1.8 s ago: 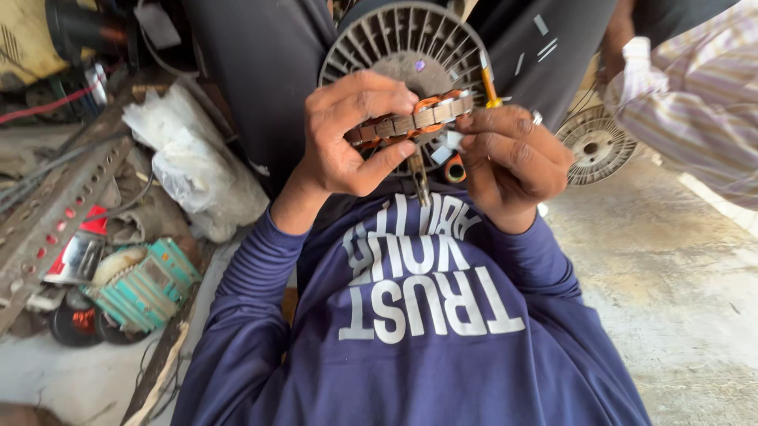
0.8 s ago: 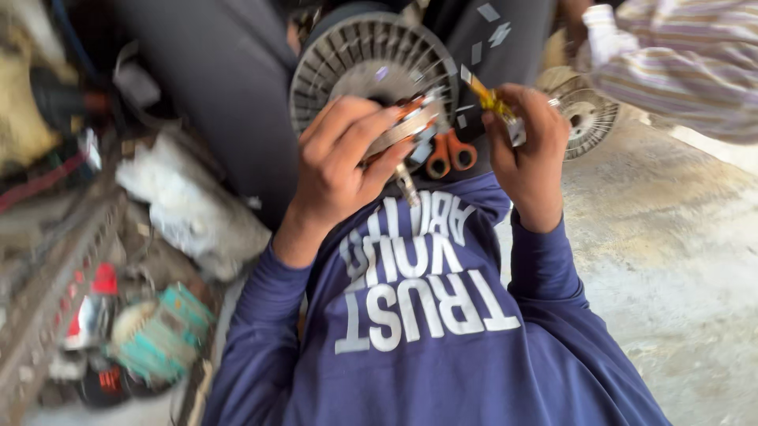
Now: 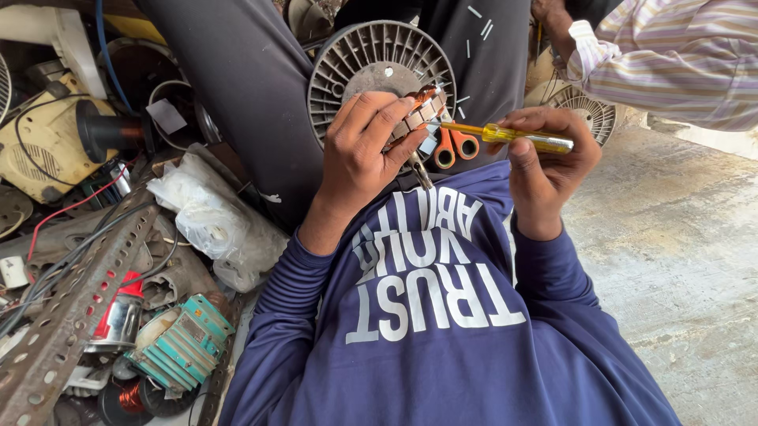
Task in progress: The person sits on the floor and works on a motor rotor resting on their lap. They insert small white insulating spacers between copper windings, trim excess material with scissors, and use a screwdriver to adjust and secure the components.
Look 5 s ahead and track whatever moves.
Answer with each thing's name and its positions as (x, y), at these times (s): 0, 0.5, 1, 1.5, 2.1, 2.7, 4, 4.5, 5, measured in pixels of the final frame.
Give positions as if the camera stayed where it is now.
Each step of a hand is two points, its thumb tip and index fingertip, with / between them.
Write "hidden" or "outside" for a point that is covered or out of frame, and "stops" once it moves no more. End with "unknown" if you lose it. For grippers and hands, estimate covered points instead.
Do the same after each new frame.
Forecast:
yellow screwdriver: (497, 134) (480, 130) (452, 165) (481, 100) (461, 90) stops
left hand: (428, 129)/(409, 101) (430, 131)/(411, 103) (429, 130)/(411, 100) (428, 127)/(408, 101) (419, 137)/(401, 134) (409, 133)/(406, 127) (412, 136)/(413, 130) (408, 134)/(418, 128) (407, 129)/(391, 91)
right hand: (517, 141)/(523, 125) (484, 133)/(501, 126) (453, 168)/(474, 164) (490, 105)/(494, 107) (442, 124)/(439, 114) (428, 126)/(424, 121) (419, 127)/(419, 125) (435, 128)/(423, 124) (433, 128)/(420, 124)

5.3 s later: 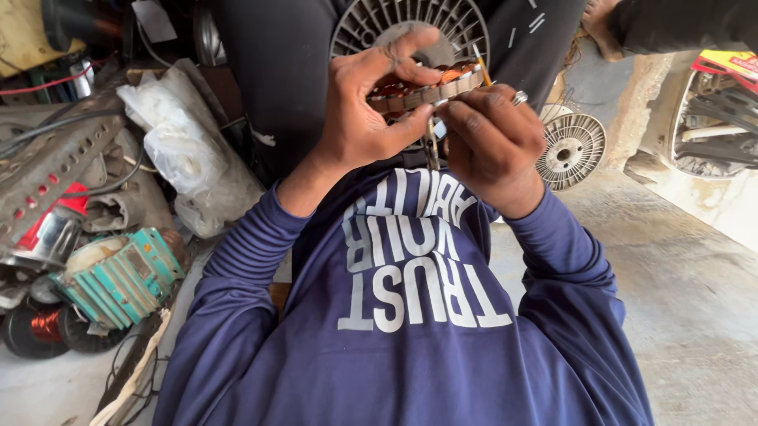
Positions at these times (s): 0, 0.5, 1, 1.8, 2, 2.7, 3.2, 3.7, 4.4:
motor rotor with copper windings: (426, 90) (425, 67) (394, 34) (404, 28) (432, 17) (464, 55) (453, 87) (460, 113) (460, 113)
orange-handled scissors: (469, 120) (469, 120) (469, 120) (469, 120) (469, 120) (469, 120) (469, 120) (469, 120) (470, 137)
small white insulating spacer: (441, 103) (437, 102) (436, 124) hidden hidden hidden hidden hidden hidden
small white insulating spacer: hidden hidden hidden hidden hidden hidden hidden (447, 130) (411, 145)
left hand: (429, 101)/(434, 28) (421, 103)/(427, 35) (431, 119)/(408, 63) (426, 113)/(421, 67) (429, 123)/(421, 75) (433, 78)/(415, 29) (426, 81)/(402, 46) (452, 145)/(449, 137) (411, 138)/(410, 134)
right hand: (456, 108)/(445, 100) (451, 102)/(446, 95) (442, 124)/(461, 108) (459, 92)/(471, 87) (460, 101)/(472, 72) (465, 127)/(468, 112) (473, 119)/(477, 115) (456, 136)/(456, 129) (458, 162)/(488, 113)

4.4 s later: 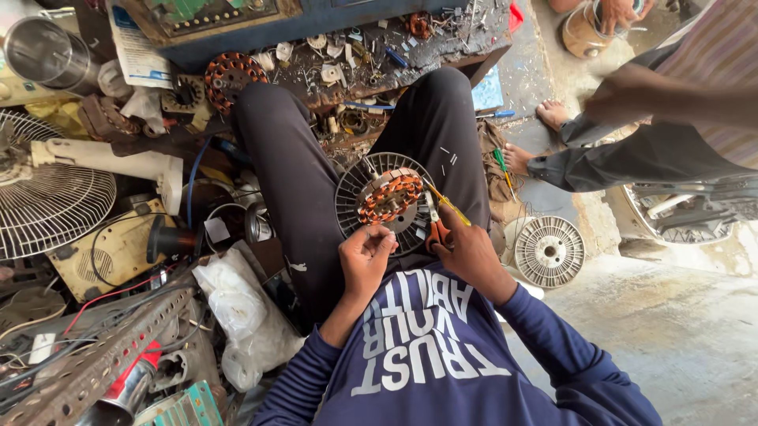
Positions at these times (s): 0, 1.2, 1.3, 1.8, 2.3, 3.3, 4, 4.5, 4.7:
orange-handled scissors: (436, 226) (424, 242) (426, 242) (428, 239) (427, 244) (436, 208) (427, 198) stops
small white insulating spacer: (393, 239) (402, 208) (402, 209) (408, 215) (402, 216) (390, 211) (416, 226) stops
left hand: (392, 234)/(390, 232) (399, 212)/(398, 208) (399, 212)/(400, 207) (401, 212)/(402, 209) (402, 216)/(385, 182) (389, 212)/(389, 209) (409, 223)/(395, 215) (410, 222)/(398, 210) (408, 220)/(402, 211)
right hand: (435, 246)/(441, 207) (416, 264)/(416, 239) (415, 264)/(418, 241) (418, 257)/(422, 241) (423, 263)/(423, 238) (433, 216)/(442, 211) (427, 223)/(423, 222) (420, 227)/(419, 222) (413, 226)/(416, 219)

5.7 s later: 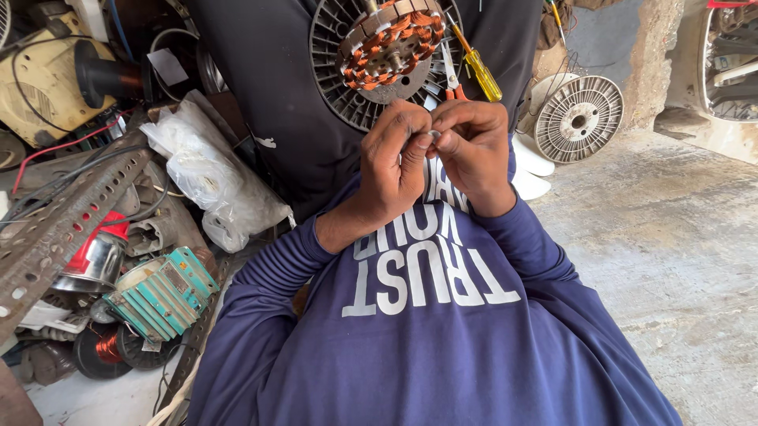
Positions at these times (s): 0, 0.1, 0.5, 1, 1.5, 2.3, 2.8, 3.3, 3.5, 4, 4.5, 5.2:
motor rotor with copper windings: (391, 45) (391, 45) (391, 45) (390, 64) (393, 65) (391, 62) (384, 69) (377, 68) (374, 68) (365, 67) (363, 75) (359, 60)
small white insulating spacer: (434, 135) (436, 136) (439, 127) (437, 64) (423, 70) (401, 68) (391, 72) (383, 68) (381, 68) (380, 68) hidden hidden
left hand: (430, 125)/(428, 131) (431, 128)/(432, 132) (432, 120)/(428, 124) (403, 76)/(395, 64) (398, 94)/(397, 81) (398, 96)/(392, 78) (397, 99)/(395, 79) (396, 96)/(391, 74) (391, 91)/(386, 72) (369, 77)/(333, 7) (367, 91)/(337, 40) (370, 82)/(359, 60)
right hand: (444, 136)/(439, 126) (447, 140)/(441, 131) (439, 135)/(442, 122) (445, 66)/(447, 62) (434, 68)/(433, 64) (420, 63)/(408, 58) (399, 68)/(397, 62) (393, 62)/(387, 58) (395, 62)/(386, 56) (388, 63)/(382, 60) (388, 87)/(398, 81) (396, 88)/(415, 75)

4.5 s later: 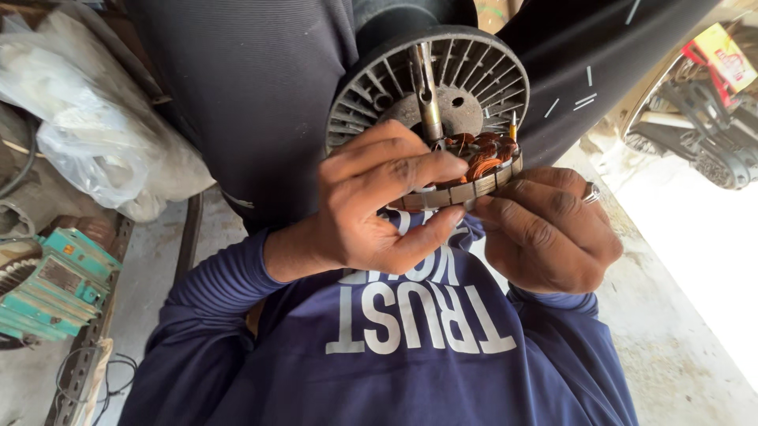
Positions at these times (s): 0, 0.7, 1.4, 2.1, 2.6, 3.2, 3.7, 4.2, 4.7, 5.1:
motor rotor with copper windings: (450, 175) (437, 128) (457, 142) (485, 191) (509, 234) (473, 133) (464, 117) (460, 116) (465, 126) (456, 103)
yellow screwdriver: (513, 134) (513, 134) (513, 134) (526, 159) (538, 165) (551, 168) (555, 174) (546, 162) (542, 193) (535, 194)
left hand: (453, 206)/(457, 153) (458, 192)/(466, 177) (482, 199)/(493, 150) (489, 241)/(466, 69) (510, 293)/(516, 139) (450, 174)/(515, 182) (430, 151)/(436, 141) (423, 136)/(416, 131) (436, 158)/(431, 142) (438, 134)/(425, 136)
right hand: (469, 191)/(489, 196) (478, 196)/(506, 188) (487, 181)/(532, 155) (494, 187)/(526, 169) (515, 193)/(532, 176) (507, 194)/(517, 186) (537, 190)/(542, 185) (538, 185)/(565, 169) (555, 203)/(552, 196) (557, 203)/(550, 194)

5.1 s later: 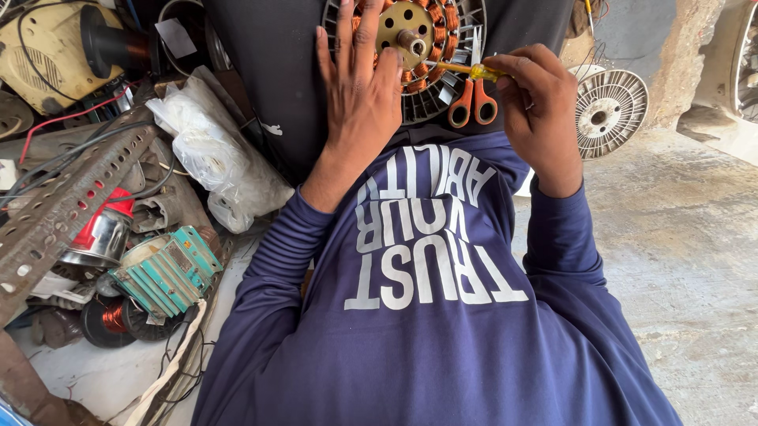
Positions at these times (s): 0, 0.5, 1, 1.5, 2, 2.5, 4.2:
motor rotor with copper windings: (403, 33) (402, 32) (403, 33) (396, 41) (403, 37) (399, 46) (393, 18)
yellow screwdriver: (478, 72) (527, 41) (486, 48) stops
left hand: (398, 64)/(390, 70) (394, 73)/(393, 73) (408, 75)/(408, 71) (413, 82)/(409, 86) (407, 83)/(393, 41) (424, 79)/(417, 50) unknown
right hand: (508, 78)/(488, 64) (550, 42)/(544, 29) (462, 80)/(468, 63) (474, 81)/(477, 76) (458, 95)/(460, 93) (453, 101)/(456, 95) outside

